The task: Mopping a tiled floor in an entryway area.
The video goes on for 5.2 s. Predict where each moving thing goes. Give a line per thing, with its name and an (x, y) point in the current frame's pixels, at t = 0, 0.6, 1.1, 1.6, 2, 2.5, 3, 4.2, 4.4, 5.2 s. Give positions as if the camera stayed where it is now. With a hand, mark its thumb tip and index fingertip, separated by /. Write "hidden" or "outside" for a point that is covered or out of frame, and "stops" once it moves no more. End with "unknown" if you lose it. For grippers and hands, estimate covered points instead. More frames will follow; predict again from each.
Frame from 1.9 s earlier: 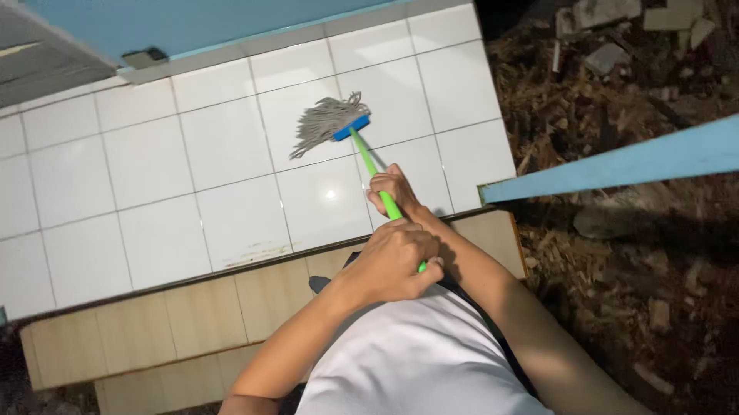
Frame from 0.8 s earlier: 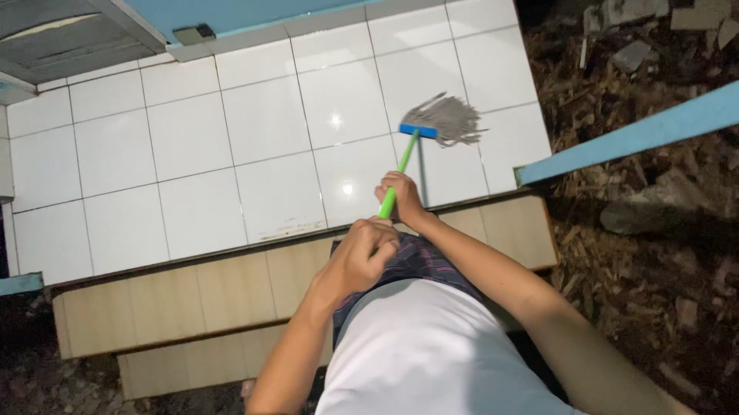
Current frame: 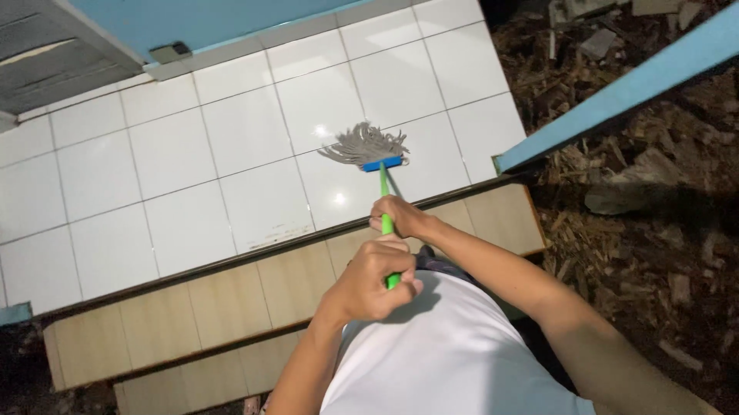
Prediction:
string mop with green handle and blue head: (383, 184) (505, 120) (432, 131) (507, 104) (476, 105) (353, 148) (429, 142) (152, 285) (170, 278) (332, 181)
left hand: (413, 289)/(394, 285) (449, 191)/(436, 196) (383, 169)/(364, 182) (453, 139)/(446, 151) (396, 146)/(390, 164) (262, 198)/(259, 211) (361, 195)/(365, 203) (148, 351)/(161, 345) (195, 342)/(195, 341) (267, 270)/(287, 271)
right hand: (375, 223)/(387, 222) (452, 159)/(459, 163) (387, 169)/(394, 168) (454, 135)/(461, 137) (410, 146)/(419, 150) (317, 198)/(321, 197) (392, 184)/(388, 181) (189, 303)/(195, 293) (217, 295)/(226, 287) (329, 218)/(331, 209)

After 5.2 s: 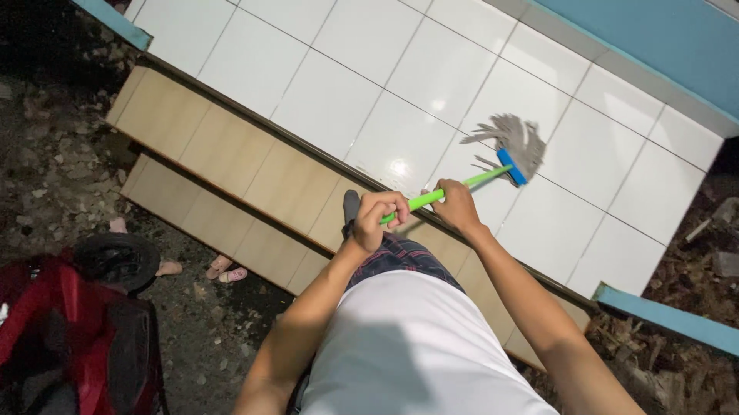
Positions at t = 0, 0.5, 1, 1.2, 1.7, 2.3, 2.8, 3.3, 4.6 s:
string mop with green handle and blue head: (479, 179) (373, 172) (271, 154) (268, 142) (350, 138) (309, 94) (108, 53) (220, 40) (319, 15)
left hand: (388, 206)/(399, 220) (270, 235)/(288, 245) (304, 242)/(306, 247) (230, 246)/(251, 251) (221, 152)/(244, 170) (205, 109)/(213, 126) (96, 121)/(97, 126) (181, 115)/(176, 113) (255, 50)/(253, 67)
right hand: (431, 196)/(437, 190) (331, 201)/(335, 194) (280, 196)/(289, 193) (265, 193)/(273, 192) (322, 153)/(328, 158) (294, 105)/(300, 105) (148, 110)/(157, 108) (238, 94)/(247, 99) (283, 70)/(323, 46)

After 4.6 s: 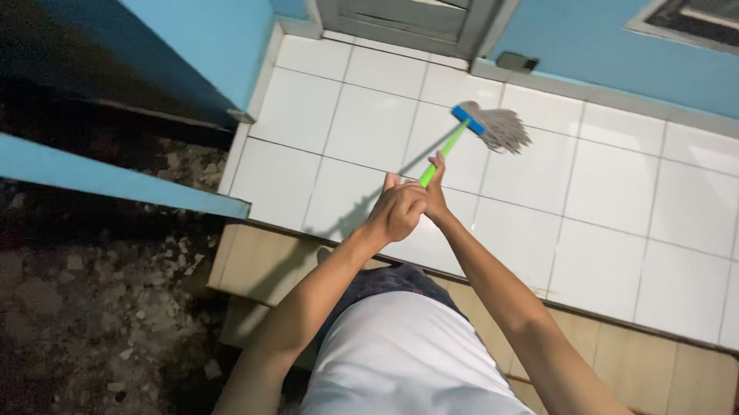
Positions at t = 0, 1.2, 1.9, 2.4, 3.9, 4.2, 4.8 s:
string mop with green handle and blue head: (451, 142) (309, 187) (403, 211) (309, 193) (372, 275) (415, 282) (539, 295)
left hand: (421, 203)/(416, 216) (318, 296)/(312, 295) (340, 270)/(331, 271) (269, 275)/(261, 280) (232, 269)/(257, 284) (322, 312)/(334, 321) (446, 317)/(441, 322)
right hand: (400, 187)/(434, 156) (315, 222)/(324, 225) (372, 221)/(380, 224) (297, 200)/(304, 204) (334, 263)/(336, 257) (366, 249)/(370, 255) (467, 265)/(464, 250)

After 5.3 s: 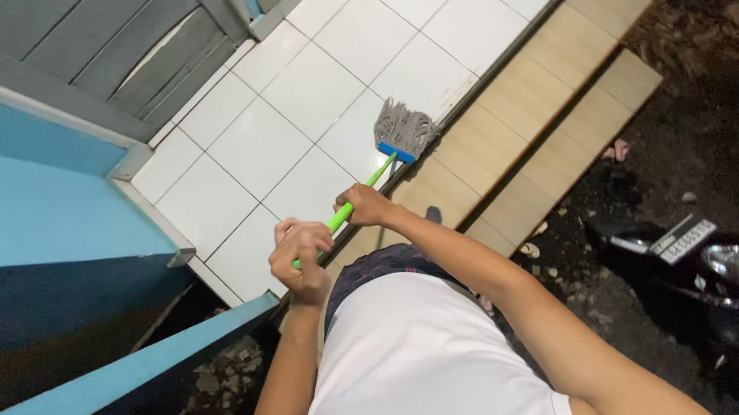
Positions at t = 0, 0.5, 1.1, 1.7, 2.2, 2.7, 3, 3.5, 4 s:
string mop with green handle and blue head: (378, 174) (494, 118) (563, 110) (508, 131) (509, 110) (547, 60) (573, 41) (608, 9) outside
left hand: (303, 234)/(319, 247) (468, 221)/(447, 230) (549, 151)/(534, 171) (504, 175)/(482, 185) (474, 161)/(476, 153) (506, 105)/(504, 103) (534, 88)/(537, 86) (565, 51)/(567, 55) (596, 6)/(593, 10)
right hand: (335, 208)/(346, 211) (425, 149)/(441, 160) (493, 134)/(501, 141) (462, 177)/(460, 170) (475, 157)/(475, 146) (505, 118)/(509, 89) (525, 106)/(534, 72) (559, 64)/(569, 36) (586, 19)/outside

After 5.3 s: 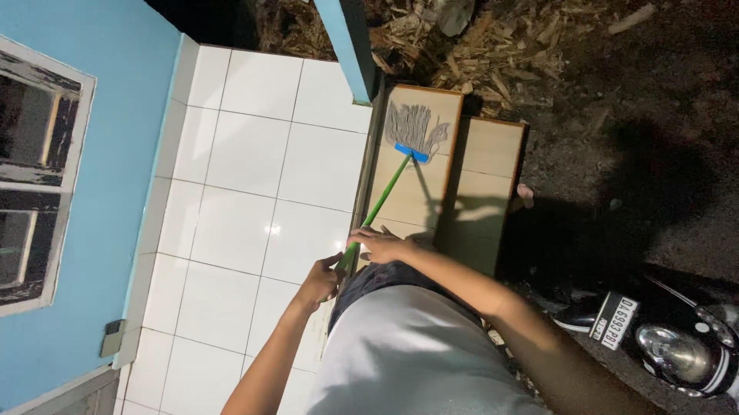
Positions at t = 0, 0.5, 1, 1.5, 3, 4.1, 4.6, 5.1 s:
string mop with green handle and blue head: (389, 188) (414, 155) (418, 176) (441, 147) (426, 259) (431, 299) (396, 388) (409, 324)
left hand: (339, 276)/(341, 256) (383, 215)/(383, 205) (392, 223)/(401, 221) (444, 192)/(427, 206) (420, 307)/(412, 323) outside outside outside
right hand: (364, 260)/(349, 247) (392, 211)/(384, 192) (382, 210)/(400, 210) (411, 182)/(422, 181) (407, 280)/(411, 274) (395, 297)/(406, 296) (387, 388)/(380, 381) (405, 319)/(401, 318)

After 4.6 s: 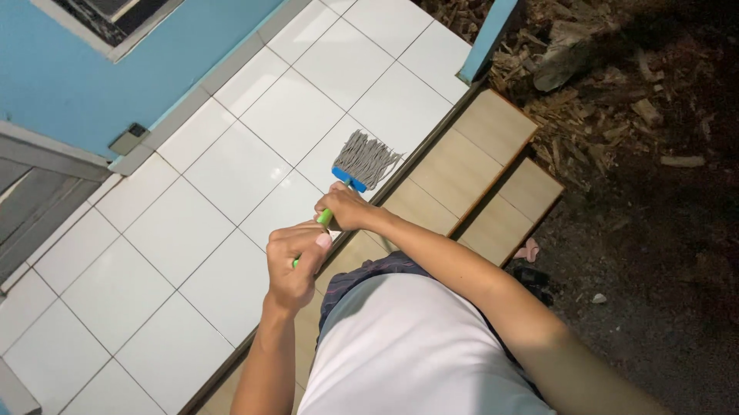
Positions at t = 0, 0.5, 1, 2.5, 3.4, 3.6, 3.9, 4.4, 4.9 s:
string mop with green handle and blue head: (345, 184) (384, 161) (423, 160) outside (299, 352) (317, 321) (297, 343) (268, 414) (272, 369)
left hand: (325, 238)/(309, 259) (375, 226)/(367, 238) (403, 222)/(399, 232) outside outside outside outside outside outside
right hand: (324, 222)/(323, 216) (371, 194)/(368, 193) (417, 203)/(408, 178) outside (327, 360)/(325, 351) (338, 334)/(339, 324) (332, 348)/(328, 343) (321, 397)/(317, 391) (338, 370)/(337, 361)

